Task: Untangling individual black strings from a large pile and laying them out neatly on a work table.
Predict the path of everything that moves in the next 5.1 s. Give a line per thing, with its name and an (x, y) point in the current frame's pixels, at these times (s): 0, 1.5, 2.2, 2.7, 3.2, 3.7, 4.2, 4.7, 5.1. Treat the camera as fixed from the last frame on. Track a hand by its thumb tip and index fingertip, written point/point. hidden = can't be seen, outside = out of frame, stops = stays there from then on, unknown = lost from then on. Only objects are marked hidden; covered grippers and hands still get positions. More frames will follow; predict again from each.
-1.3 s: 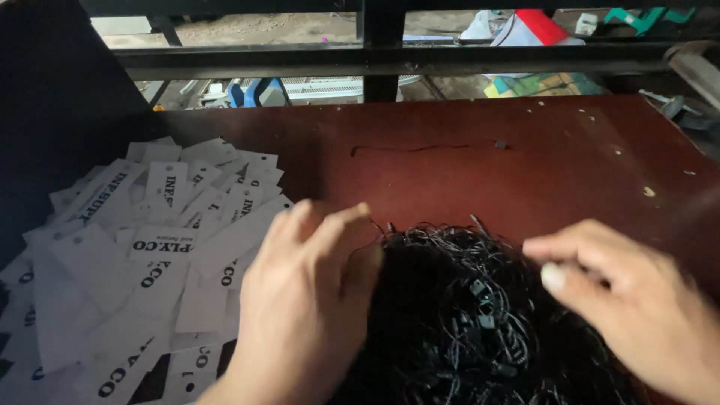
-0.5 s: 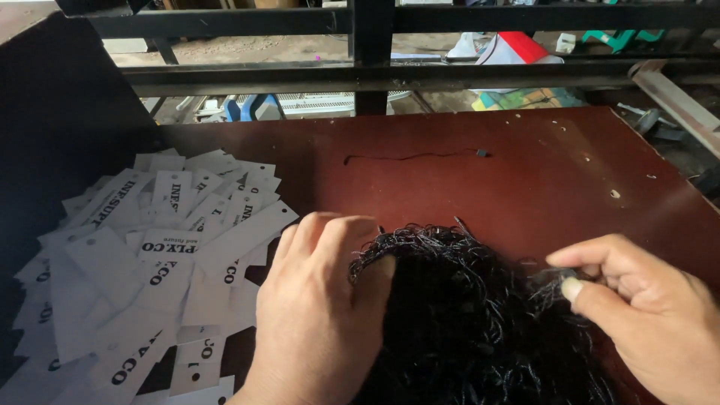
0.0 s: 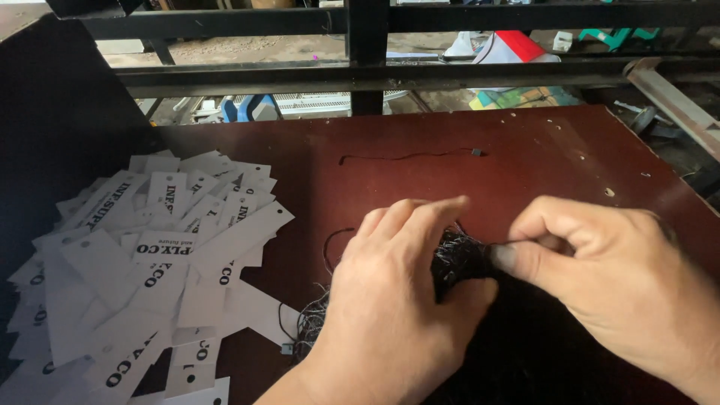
tangled pile of black strings: (461, 321) (440, 319) stops
black string with plastic clasp: (495, 247) (512, 235) (537, 148) (425, 180) (405, 154) (417, 152) (412, 151) (413, 143) (409, 142)
left hand: (484, 286)/(462, 203) (547, 272)/(538, 267) (438, 167)/(437, 175) (342, 178)/(338, 188) (319, 166)/(328, 167) (374, 161)/(360, 147) (328, 147)/(332, 127) (392, 178)/(378, 144) (396, 183)/(366, 141)
right hand: (499, 252)/(516, 267) (530, 228)/(516, 204) (656, 136)/(656, 121) (511, 176)/(503, 178) (484, 150)/(478, 156) (483, 150)/(477, 154) (483, 145)/(476, 146) (459, 177)/(454, 141) (453, 172)/(465, 138)

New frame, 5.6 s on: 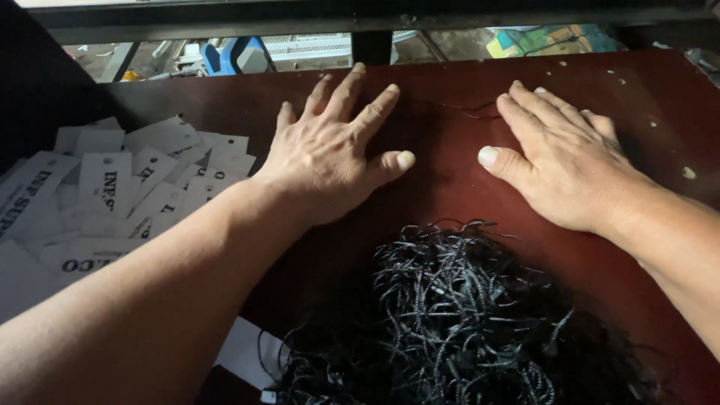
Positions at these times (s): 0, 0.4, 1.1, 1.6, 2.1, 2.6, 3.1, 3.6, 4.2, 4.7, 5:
tangled pile of black strings: (456, 322) (456, 322) (456, 322) (456, 322) (456, 322) (456, 322) (473, 320) (478, 314) (482, 317) (465, 319) (465, 319)
black string with plastic clasp: (444, 110) (427, 110) (425, 108) (434, 106) stops
black string with plastic clasp: hidden hidden hidden hidden hidden hidden hidden hidden (580, 291) (694, 246) (538, 221)
left hand: (413, 155)/(396, 85) (393, 155)/(348, 102) (390, 148)/(338, 98) (396, 157)/(376, 112) (388, 142)/(358, 90) (367, 147)/(388, 115) (480, 270)/(427, 299) (452, 300)/(433, 306) (455, 303)/(436, 306) (627, 303)/(625, 332) (476, 218)/(494, 231)
right hand: (485, 146)/(504, 96) (484, 147)/(503, 96) (479, 137)/(502, 85) (484, 149)/(484, 114) (497, 147)/(514, 81) (518, 254)/(483, 221) (537, 280)/(520, 280) (582, 297)/(585, 306) (609, 246)/(594, 270) (701, 107)/(671, 123) (580, 216)/(565, 210)

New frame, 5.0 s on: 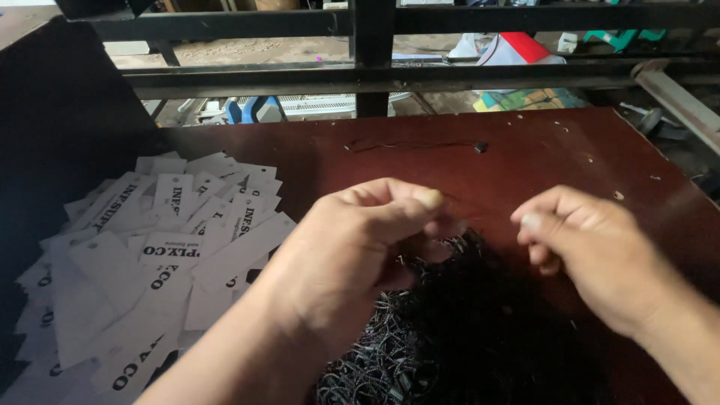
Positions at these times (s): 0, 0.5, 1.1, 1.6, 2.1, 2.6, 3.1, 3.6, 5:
black string with plastic clasp: (478, 209) (439, 202) (413, 149) stops
black string with plastic clasp: hidden hidden hidden hidden (477, 238) (485, 233) (543, 156) (415, 179) (412, 153)
left hand: (433, 198)/(444, 206) (339, 204)/(326, 222) (341, 146)/(344, 149) (322, 141)/(328, 136) (401, 232)/(407, 238) (399, 233)/(402, 238) (511, 187)/(507, 215) (342, 177)/(335, 187) (332, 167)/(343, 157)
right hand: (529, 224)/(517, 221) (539, 200)/(531, 198) (481, 154)/(482, 151) (506, 144)/(500, 135) (492, 247)/(495, 254) (511, 231)/(508, 242) (581, 106)/(589, 89) (485, 177)/(482, 175) unknown

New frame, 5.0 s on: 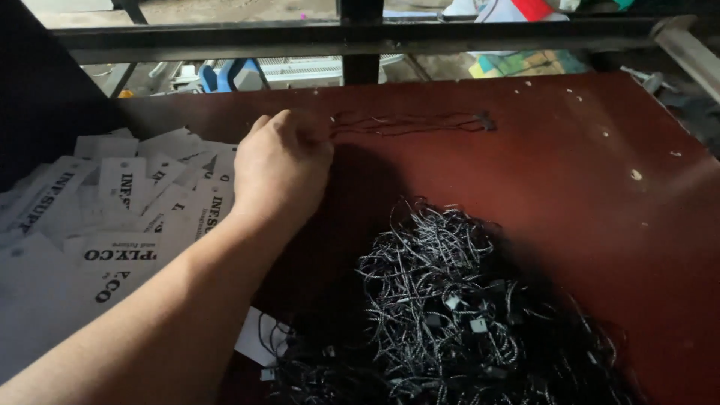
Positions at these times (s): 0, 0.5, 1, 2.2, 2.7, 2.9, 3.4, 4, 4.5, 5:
tangled pile of black strings: (450, 313) (450, 313) (465, 315) (447, 319) (452, 325) (454, 326) (466, 319) (469, 325) (454, 319) (464, 317)
left hand: (316, 148)/(329, 135) (373, 221)/(372, 221) (376, 257)/(384, 253) (390, 280)/(392, 250) (460, 289)/(442, 297) (447, 285)/(427, 267) (397, 325)/(421, 310) (411, 227)/(409, 253) (362, 199)/(376, 208) (365, 230)/(362, 241)

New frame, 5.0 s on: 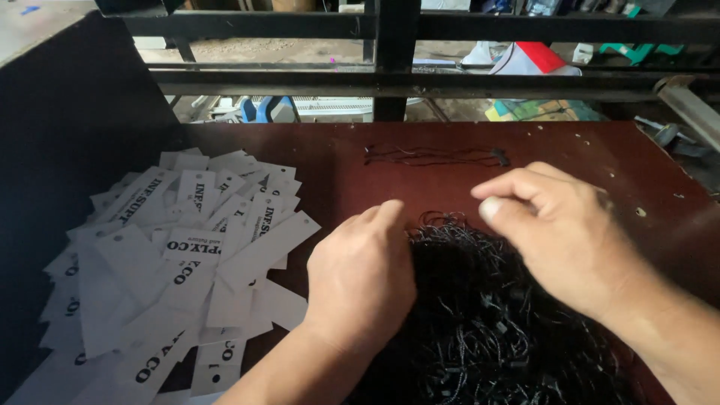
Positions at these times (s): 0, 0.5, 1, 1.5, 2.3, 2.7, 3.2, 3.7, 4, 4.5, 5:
tangled pile of black strings: (478, 315) (478, 321) (481, 327) (480, 332) (488, 320) (466, 309) stops
black string with plastic clasp: hidden hidden hidden hidden (534, 251) (543, 248) (616, 199) (456, 210) (440, 208) (432, 177) (431, 162)
left hand: (395, 236)/(393, 244) (454, 265)/(424, 253) (415, 257)/(409, 257) (413, 256)/(400, 267) (413, 253)/(396, 271) (460, 230)/(417, 164) (538, 236)/(528, 255) (362, 211)/(346, 219) (353, 215)/(337, 221) (355, 171)/(345, 176) (357, 159)/(360, 161)
right hand: (491, 205)/(474, 201) (491, 260)/(479, 253) (484, 268)/(476, 262) (500, 273)/(506, 274) (561, 247)/(554, 269) (572, 247)/(560, 256) (706, 164)/(713, 146) (558, 217)/(546, 227) (523, 209)/(521, 215) (507, 181)/(508, 184) (498, 166)/(496, 173)

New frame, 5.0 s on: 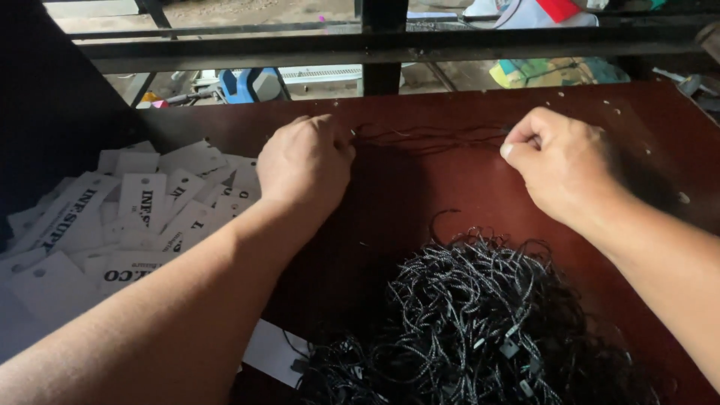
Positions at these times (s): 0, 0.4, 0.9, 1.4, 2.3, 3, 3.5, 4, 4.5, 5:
tangled pile of black strings: (472, 326) (472, 326) (472, 326) (491, 337) (496, 327) (503, 331) (497, 333) (496, 340) (500, 351) (505, 342)
left hand: (342, 145)/(346, 146) (346, 143)/(346, 140) (337, 141)/(339, 146) (454, 277)/(438, 255) (442, 256)/(420, 261) (416, 211)/(409, 203) (431, 230)/(431, 212) (451, 244)/(457, 224) (463, 248)/(452, 238) (350, 229)/(361, 205)
right hand: (511, 147)/(509, 155) (510, 140)/(506, 147) (535, 139)/(530, 137) (481, 260)/(455, 238) (494, 254)/(469, 243) (496, 169)/(470, 168) (444, 230)/(446, 227) (501, 215)/(496, 232) (483, 268)/(498, 268) (583, 195)/(570, 211)

